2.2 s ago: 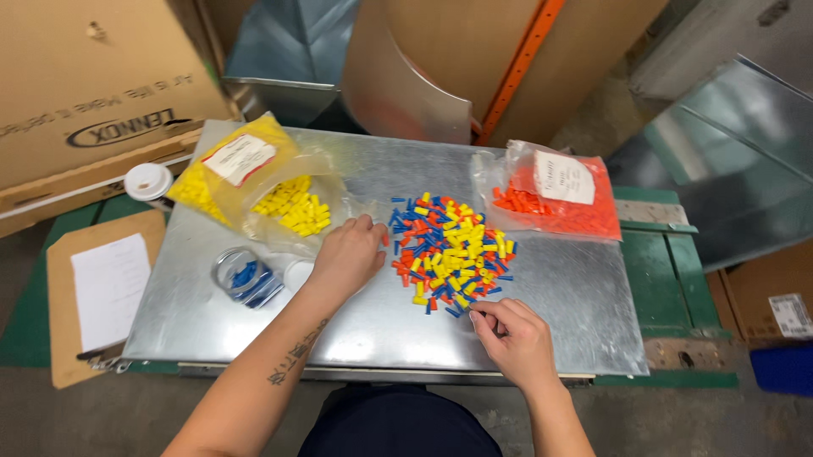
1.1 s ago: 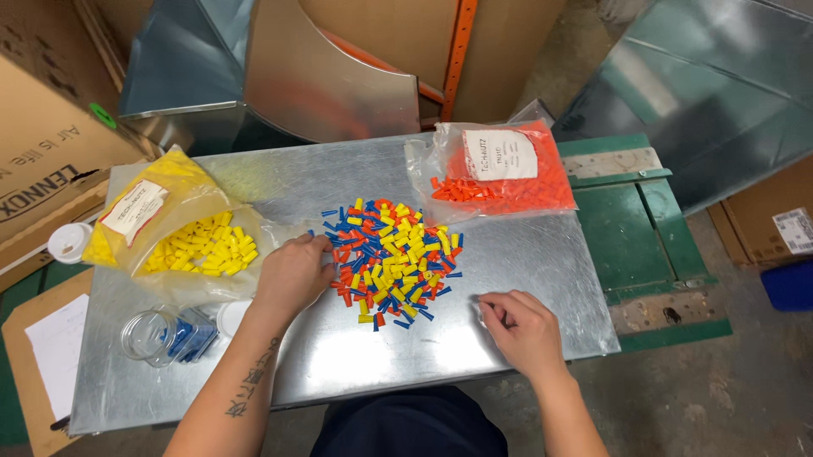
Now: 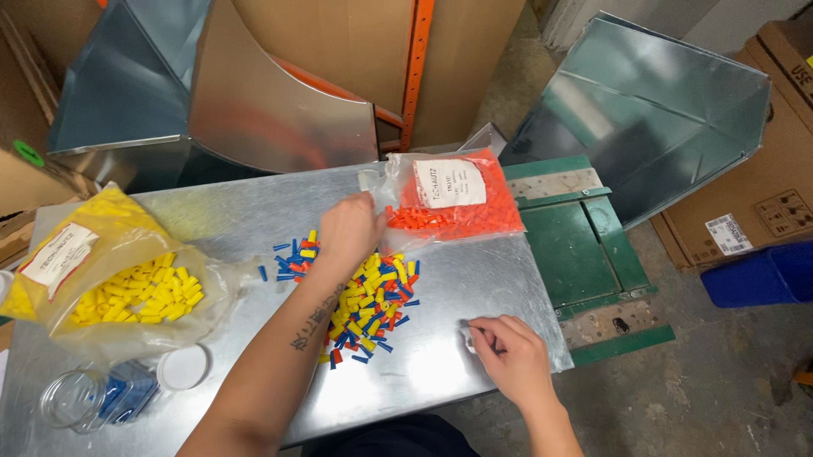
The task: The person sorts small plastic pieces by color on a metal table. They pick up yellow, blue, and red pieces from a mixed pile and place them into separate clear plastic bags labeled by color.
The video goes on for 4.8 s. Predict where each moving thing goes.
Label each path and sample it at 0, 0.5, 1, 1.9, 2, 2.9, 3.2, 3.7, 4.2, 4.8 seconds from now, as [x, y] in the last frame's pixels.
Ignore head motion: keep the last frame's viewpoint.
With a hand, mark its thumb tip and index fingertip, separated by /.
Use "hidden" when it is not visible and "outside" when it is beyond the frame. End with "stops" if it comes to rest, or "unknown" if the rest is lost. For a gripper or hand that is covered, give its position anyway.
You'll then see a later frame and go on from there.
small red plastic piece: hidden hidden hidden hidden hidden [392, 289] [397, 285] [414, 218] hidden hidden
small yellow plastic piece: hidden hidden hidden hidden hidden hidden hidden [416, 323] [421, 339] [441, 330]
left hand: [386, 212]/[371, 217] [405, 191]/[394, 179] [398, 197]/[390, 188] [341, 351]/[345, 344] [342, 355]/[341, 345] [366, 353]/[370, 345] [366, 343]/[374, 330] [371, 341]/[378, 325] [381, 314]/[380, 308] [386, 256]/[382, 262]
right hand: [474, 331]/[470, 327] [484, 321]/[480, 318] [490, 330]/[486, 325] [417, 306]/[417, 300] [414, 298]/[415, 293] [391, 298]/[401, 293] [395, 294]/[404, 289] [416, 227]/[418, 218] [427, 347]/[422, 337] [444, 342]/[443, 330]

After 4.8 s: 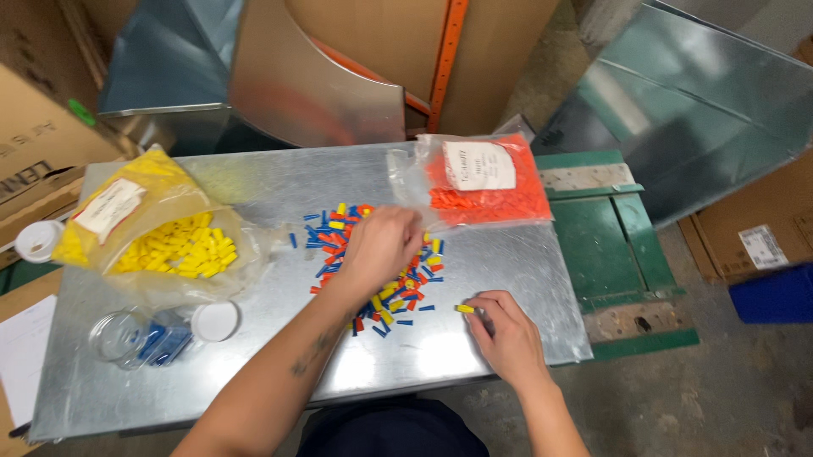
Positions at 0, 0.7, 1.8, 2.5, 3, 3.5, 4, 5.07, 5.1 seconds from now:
small yellow plastic piece: [465, 308] [216, 247] hidden hidden hidden hidden hidden hidden hidden
small yellow plastic piece: hidden hidden hidden [408, 288] [273, 260] [189, 262] hidden hidden hidden
left hand: [419, 230]/[414, 236] [259, 358]/[261, 360] [318, 255]/[307, 255] [315, 295]/[309, 276] [311, 318]/[308, 315] [293, 350]/[288, 347] [336, 303]/[336, 284] [267, 268]/[252, 255] [275, 271]/[263, 257]
right hand: [469, 319]/[468, 307] [208, 261]/[199, 241] [420, 316]/[415, 300] [408, 296]/[407, 285] [273, 267]/[271, 258] [193, 269]/[184, 255] [392, 291]/[392, 277] [391, 298]/[392, 287] [391, 298]/[391, 287]

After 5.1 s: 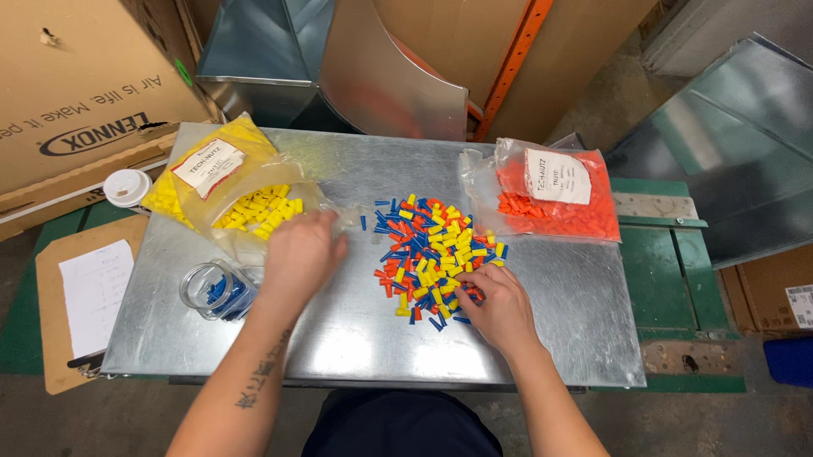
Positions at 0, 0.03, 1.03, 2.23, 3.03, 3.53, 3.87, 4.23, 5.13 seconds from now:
small yellow plastic piece: [453, 282] [453, 283] [276, 216] hidden hidden hidden hidden hidden hidden
small yellow plastic piece: hidden hidden hidden hidden [418, 274] [307, 209] [309, 228] hidden hidden
small yellow plastic piece: hidden hidden hidden hidden [437, 273] [431, 270] [381, 260] [288, 221] hidden
left hand: [343, 243]/[330, 229] [350, 248]/[339, 233] [395, 272]/[390, 267] [298, 206]/[299, 200] [418, 282]/[409, 276] [306, 221]/[294, 215] [289, 210]/[284, 207] [332, 300]/[326, 299] [378, 302]/[369, 297]
right hand: [457, 292]/[459, 281] [457, 293]/[458, 282] [279, 222]/[291, 216] [490, 299]/[489, 295] [436, 281]/[439, 269] [434, 278]/[439, 269] [389, 267]/[388, 257] [283, 228]/[287, 220] [523, 304]/[522, 294]

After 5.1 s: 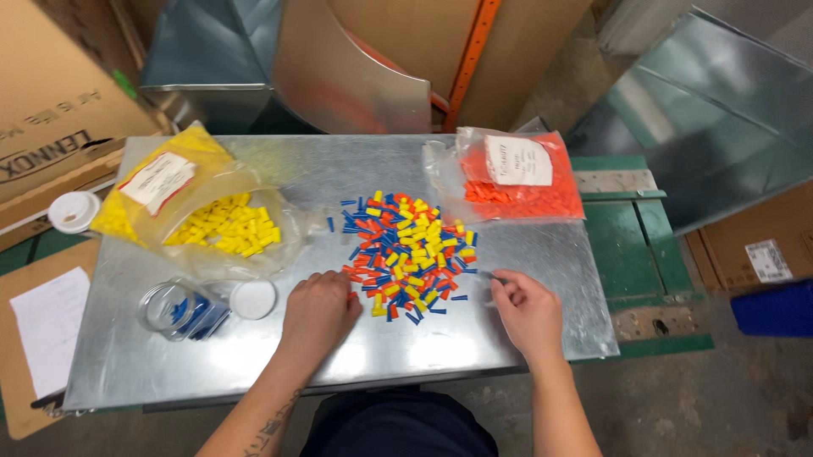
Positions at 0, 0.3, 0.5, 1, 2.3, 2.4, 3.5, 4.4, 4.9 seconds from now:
small red plastic piece: [349, 273] [413, 221] [455, 187] hidden hidden hidden hidden hidden hidden
left hand: [354, 301]/[344, 297] [409, 235]/[394, 238] [461, 191]/[450, 190] [463, 210]/[457, 202] [350, 299]/[340, 308] stops
right hand: [496, 287]/[495, 277] [514, 305]/[514, 293] [500, 313]/[500, 301] [489, 268]/[484, 259] [455, 276]/[460, 263] [455, 273]/[459, 262] [457, 260]/[462, 254] [461, 221]/[466, 215] [476, 231]/[475, 223]

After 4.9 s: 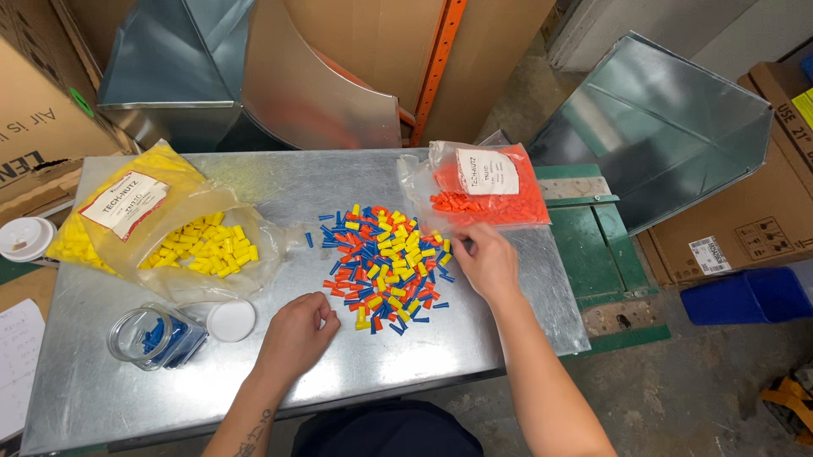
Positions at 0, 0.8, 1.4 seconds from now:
left hand: [333, 317]/[324, 327] [356, 337]/[349, 331] [255, 240]/[243, 228]
right hand: [456, 241]/[454, 234] [461, 288]/[459, 277] [463, 287]/[459, 276]

